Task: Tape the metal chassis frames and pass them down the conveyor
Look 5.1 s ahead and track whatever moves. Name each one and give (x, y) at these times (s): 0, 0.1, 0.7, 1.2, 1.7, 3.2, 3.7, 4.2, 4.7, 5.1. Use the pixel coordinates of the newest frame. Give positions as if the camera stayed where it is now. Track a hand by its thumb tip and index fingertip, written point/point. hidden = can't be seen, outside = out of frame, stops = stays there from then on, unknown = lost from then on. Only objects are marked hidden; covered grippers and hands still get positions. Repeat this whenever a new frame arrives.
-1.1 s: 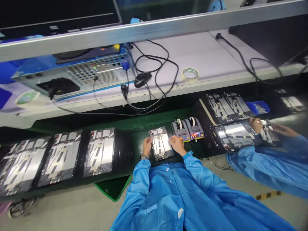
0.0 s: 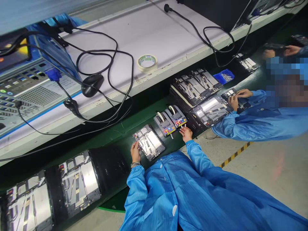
short white tape strip: (182, 127) (182, 127) (188, 127) (159, 123) (146, 117) (140, 121) (139, 119) (143, 118) (143, 121) (138, 121)
short white tape strip: hidden hidden (181, 130) (155, 128) (148, 121) hidden hidden hidden hidden hidden
left hand: (139, 142)/(138, 143) (139, 142)/(138, 143) (137, 142)/(136, 143) (147, 134)/(140, 130) (147, 130)/(142, 127) (147, 129)/(143, 128) (148, 130)/(143, 128) (145, 130)/(141, 128) (133, 147)/(132, 145) (135, 145)/(132, 143)
right hand: (183, 127)/(185, 127) (183, 127)/(186, 127) (183, 132)/(187, 128) (158, 130)/(159, 123) (150, 126)/(148, 118) (149, 129)/(142, 121) (149, 131)/(142, 119) (149, 132)/(145, 119) (149, 130)/(144, 121) (146, 130)/(140, 122)

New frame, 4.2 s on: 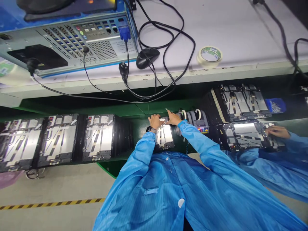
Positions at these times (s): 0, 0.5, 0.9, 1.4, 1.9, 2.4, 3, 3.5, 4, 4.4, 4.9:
short white tape strip: (167, 109) (165, 112) (162, 109) (151, 116) (148, 116) (151, 118) (154, 128) stops
left hand: (164, 121)/(161, 117) (147, 131)/(147, 128) (149, 130)/(147, 127) (154, 127)/(151, 125) (154, 125)/(152, 125) (154, 125)/(152, 125) (153, 125)/(149, 122) (153, 126)/(152, 122) (153, 125)/(153, 122) stops
right hand: (166, 124)/(167, 111) (167, 123)/(166, 112) (165, 121)/(163, 112) (158, 124)/(152, 117) (156, 123)/(149, 117) (158, 124)/(152, 118) (157, 129)/(155, 125) (158, 127)/(155, 126) (158, 127)/(155, 126) stops

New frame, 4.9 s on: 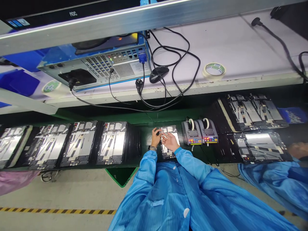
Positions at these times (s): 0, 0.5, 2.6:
left hand: (161, 133)/(162, 131) (161, 133)/(162, 131) (109, 140)/(101, 136)
right hand: (167, 132)/(164, 133) (166, 135)/(163, 132) (122, 147)/(126, 136)

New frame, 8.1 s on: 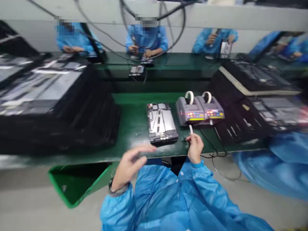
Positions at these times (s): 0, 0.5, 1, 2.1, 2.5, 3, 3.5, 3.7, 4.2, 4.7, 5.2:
metal tablet chassis frame: (162, 123) (162, 126) (160, 135) stops
long white tape strip: (191, 130) (179, 130) (159, 125) (152, 122) (152, 122) (152, 123) (153, 124) (154, 123) (156, 123) stops
left hand: (147, 156)/(152, 148) (145, 106)/(149, 111) (146, 114)/(150, 114) (148, 123)/(150, 114) (148, 123)/(150, 114) (150, 125)/(149, 114) (152, 126)/(147, 111) (152, 126)/(148, 110) (145, 131)/(144, 121) (160, 143)/(160, 131) (163, 143)/(162, 132)
right hand: (196, 135)/(193, 135) (174, 141)/(178, 134) (162, 128)/(165, 130) (153, 124)/(156, 125) (153, 124)/(156, 125) (154, 125)/(157, 126) (156, 125)/(157, 127) (156, 125)/(158, 127) (159, 124)/(163, 126) stops

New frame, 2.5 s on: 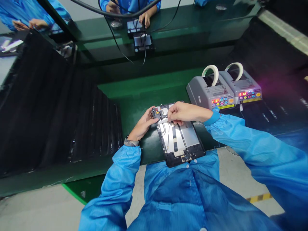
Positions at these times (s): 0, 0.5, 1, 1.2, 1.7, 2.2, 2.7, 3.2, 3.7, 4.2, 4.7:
metal tablet chassis frame: (178, 134) (177, 134) (179, 135) (180, 134) (182, 137) (182, 136) (181, 135) (182, 135) (185, 135) (175, 135) (172, 134)
long white tape strip: (164, 119) (164, 120) (166, 120) (166, 120) (169, 119) (169, 118) (169, 119) (171, 118) hidden hidden hidden
short white tape strip: (241, 107) (241, 107) (241, 107) (241, 107) (241, 107) (241, 107) (241, 107) (241, 107) (242, 108) (254, 107) (259, 105)
left hand: (158, 119)/(157, 106) (161, 121)/(156, 106) (163, 122)/(154, 103) (164, 122)/(154, 102) (157, 132)/(154, 119) (179, 144)/(177, 129) (183, 144)/(179, 128) (174, 138)/(169, 123) (170, 135)/(168, 121) (153, 103)/(159, 105) (151, 104)/(157, 108)
right hand: (166, 122)/(171, 122) (168, 122)/(172, 123) (169, 121)/(172, 124) (170, 121)/(173, 124) (174, 119)/(179, 121) (173, 119)/(179, 120) (175, 119)/(178, 119) (178, 117)/(185, 113) (246, 108)/(241, 114) (253, 109)/(250, 112) (247, 105)/(253, 109)

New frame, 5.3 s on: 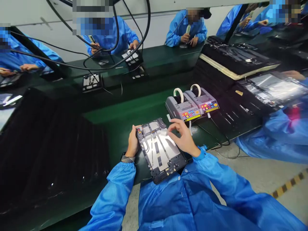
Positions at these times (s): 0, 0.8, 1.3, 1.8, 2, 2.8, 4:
metal tablet chassis frame: (160, 150) (158, 156) stops
short white tape strip: (169, 117) (164, 109) (159, 107) (161, 107) (162, 108) (152, 109) (147, 117)
short white tape strip: (168, 133) (162, 121) (160, 114) (161, 114) (161, 115) (157, 115) (160, 132)
left hand: (135, 125)/(143, 127) (140, 132)/(138, 127) (162, 131)/(154, 120) (165, 129)/(159, 121) (166, 131)/(159, 123) (160, 131)/(159, 127) (158, 132)/(158, 126)
right hand: (170, 133)/(172, 121) (164, 123)/(166, 112) (162, 126)/(160, 110) (163, 122)/(162, 110) (164, 123)/(162, 111) (160, 130)/(153, 112) (161, 131)/(149, 120)

